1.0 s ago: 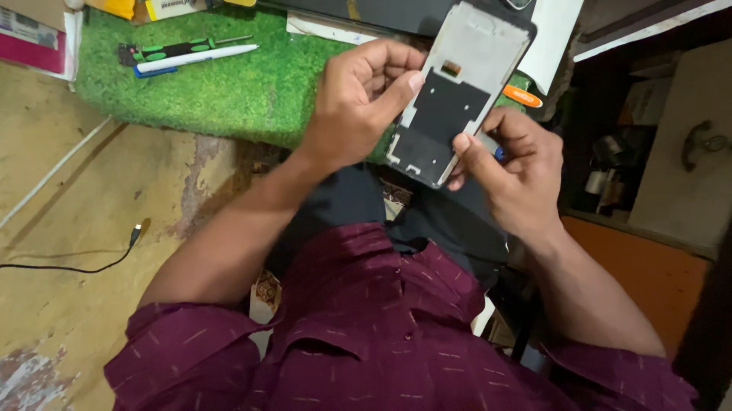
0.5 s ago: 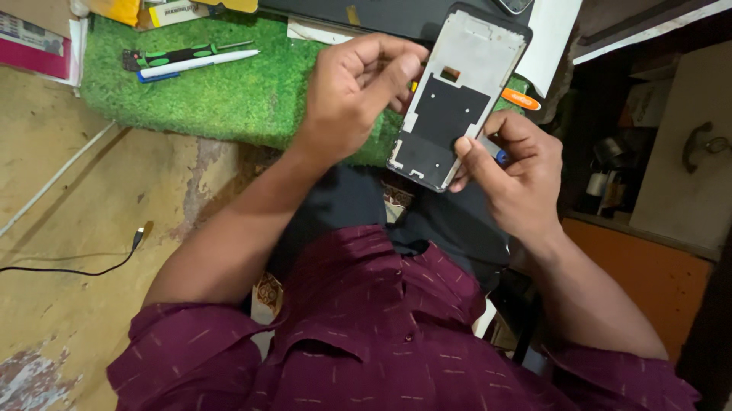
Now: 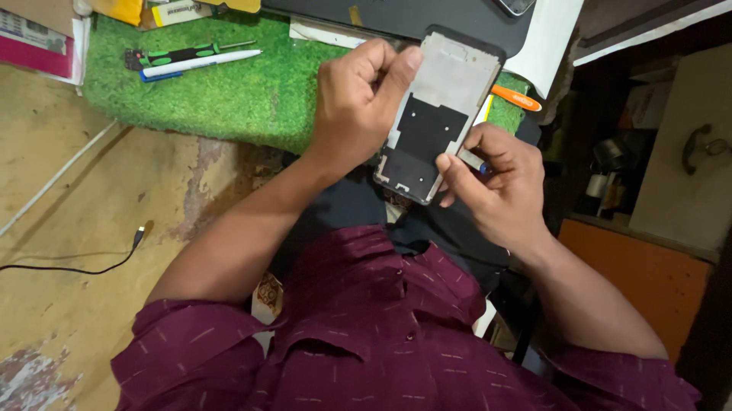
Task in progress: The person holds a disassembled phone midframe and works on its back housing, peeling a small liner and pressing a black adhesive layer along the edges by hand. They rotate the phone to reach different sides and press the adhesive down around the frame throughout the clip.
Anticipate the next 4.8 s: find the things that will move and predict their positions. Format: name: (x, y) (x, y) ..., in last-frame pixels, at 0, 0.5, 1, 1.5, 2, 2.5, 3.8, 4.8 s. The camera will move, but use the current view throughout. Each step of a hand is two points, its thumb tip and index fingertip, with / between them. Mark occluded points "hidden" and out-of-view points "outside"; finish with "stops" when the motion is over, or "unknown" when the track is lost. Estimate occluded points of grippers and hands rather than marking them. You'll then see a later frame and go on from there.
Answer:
silver and black phone midframe: (438, 115) (439, 118) (440, 117) (433, 128) (444, 122) (454, 124) (459, 109) (457, 109)
left hand: (415, 53)/(394, 89) (409, 78)/(425, 27) (414, 67)/(428, 23) (399, 40)/(405, 55) (414, 103)/(418, 41) (390, 52)/(382, 54) (433, 117)/(441, 75) (439, 115)/(446, 83)
right hand: (445, 157)/(457, 167) (447, 158)/(455, 165) (451, 157)/(457, 163) (449, 165)/(454, 169) (458, 161)/(469, 162) (472, 160)/(477, 158) (544, 87)/(544, 81) (463, 47)/(458, 46)

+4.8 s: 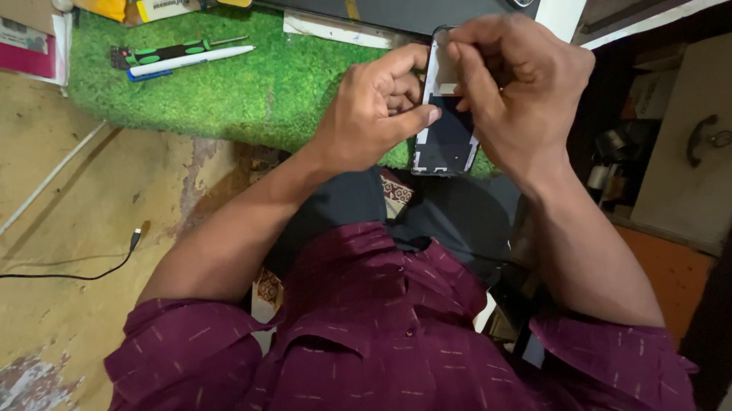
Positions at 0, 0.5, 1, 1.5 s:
right hand: (464, 38)/(459, 38) (447, 85)/(447, 82) (449, 70)/(447, 71) (468, 30)/(471, 33)

